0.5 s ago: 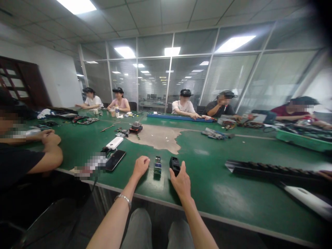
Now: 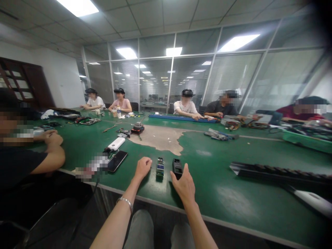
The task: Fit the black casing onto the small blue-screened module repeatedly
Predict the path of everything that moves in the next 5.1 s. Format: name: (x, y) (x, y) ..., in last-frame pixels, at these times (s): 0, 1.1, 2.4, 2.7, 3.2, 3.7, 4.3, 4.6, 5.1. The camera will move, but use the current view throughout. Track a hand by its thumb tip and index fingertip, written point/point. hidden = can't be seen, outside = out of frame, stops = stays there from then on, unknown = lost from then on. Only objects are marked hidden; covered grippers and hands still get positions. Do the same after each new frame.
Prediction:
black plastic casing: (177, 168) (165, 160) (159, 165) (159, 164) (161, 159) (175, 167) (175, 168) (175, 168) (175, 165)
right hand: (173, 172)/(187, 164) (164, 162)/(175, 155) (153, 167)/(168, 158) (154, 167)/(168, 160) (157, 161)/(171, 154) (171, 170)/(183, 164) (171, 172)/(184, 164) (172, 172)/(183, 164) (171, 168)/(184, 161)

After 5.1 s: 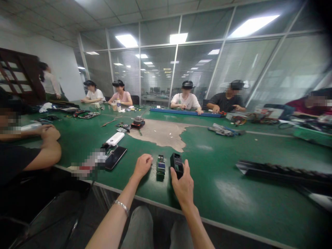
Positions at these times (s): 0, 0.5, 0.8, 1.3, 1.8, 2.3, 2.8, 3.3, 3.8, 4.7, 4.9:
black plastic casing: (177, 165) (161, 159) (159, 160) (159, 163) (159, 163) (159, 164) (159, 163) (176, 161) (176, 167) stops
right hand: (173, 168)/(188, 160) (158, 161)/(170, 153) (156, 163)/(169, 154) (154, 168)/(169, 157) (155, 168)/(167, 158) (154, 168)/(166, 159) (154, 166)/(168, 157) (172, 164)/(188, 156) (173, 171)/(189, 162) stops

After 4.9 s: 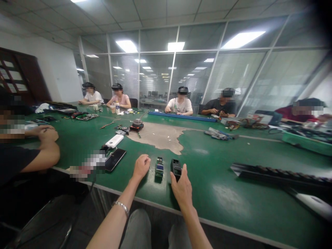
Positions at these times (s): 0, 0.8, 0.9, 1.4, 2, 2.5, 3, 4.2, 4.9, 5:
black plastic casing: (176, 169) (160, 160) (161, 161) (159, 168) (159, 168) (159, 168) (159, 168) (159, 168) (164, 157) (169, 155)
left hand: (149, 160)/(150, 162) (149, 159)/(150, 162) (149, 159)/(150, 162) (149, 159)/(150, 162) (152, 160)/(150, 165) (150, 162)/(150, 167) (147, 166)/(151, 167) (145, 163)/(147, 164) stops
right hand: (173, 173)/(185, 165) (157, 162)/(170, 154) (156, 162)/(170, 154) (154, 169)/(168, 160) (177, 165)/(174, 162) (179, 167)/(171, 165) (180, 167)/(170, 167) (153, 169)/(172, 162) (161, 157)/(177, 152) (166, 156)/(182, 152)

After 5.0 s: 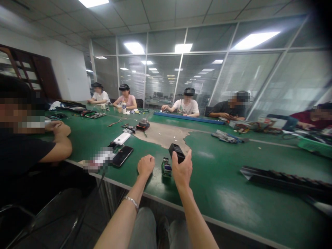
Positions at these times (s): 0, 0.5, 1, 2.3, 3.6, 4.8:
black plastic casing: (177, 154) (181, 168) (181, 169) (182, 168) (166, 167) (166, 167)
left hand: (153, 158)/(153, 160) (159, 162)/(160, 162) (162, 165)/(163, 164) (155, 159)/(158, 161) (156, 158)/(157, 159) (153, 168)/(155, 160)
right hand: (175, 154)/(192, 151) (177, 170)/(191, 166) (178, 173)/(191, 164) (179, 171)/(192, 166) (160, 170)/(180, 162) (162, 172)/(178, 165)

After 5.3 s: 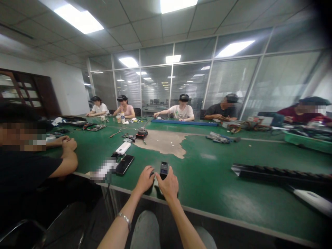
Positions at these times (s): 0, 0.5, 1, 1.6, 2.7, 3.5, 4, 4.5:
black plastic casing: (164, 171) (166, 165) (181, 173) (179, 174) (165, 167) (163, 170) (164, 171) (174, 164)
right hand: (159, 173)/(171, 166) (165, 164)/(176, 160) (177, 176)/(188, 170) (175, 178)/(190, 170) (162, 167)/(172, 163) (158, 172)/(171, 164) (161, 174)/(172, 167) (171, 166)/(183, 161)

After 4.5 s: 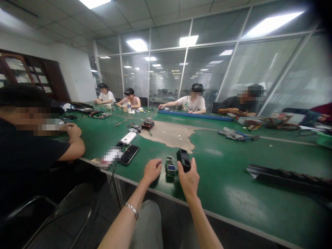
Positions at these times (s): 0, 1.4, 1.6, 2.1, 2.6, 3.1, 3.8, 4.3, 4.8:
black plastic casing: (184, 160) (184, 170) (185, 167) (173, 161) (171, 166) (172, 165) (184, 165) stops
left hand: (160, 165)/(163, 161) (171, 179)/(166, 156) (170, 179)/(164, 155) (160, 168)/(156, 151) (162, 167)/(160, 154) (163, 167)/(163, 156) stops
right hand: (180, 163)/(194, 158) (181, 173)/(196, 165) (183, 168)/(198, 162) (170, 163)/(183, 155) (169, 169)/(182, 161) (169, 169)/(180, 162) (181, 167)/(196, 162) (180, 173)/(195, 166) (182, 169)/(195, 164)

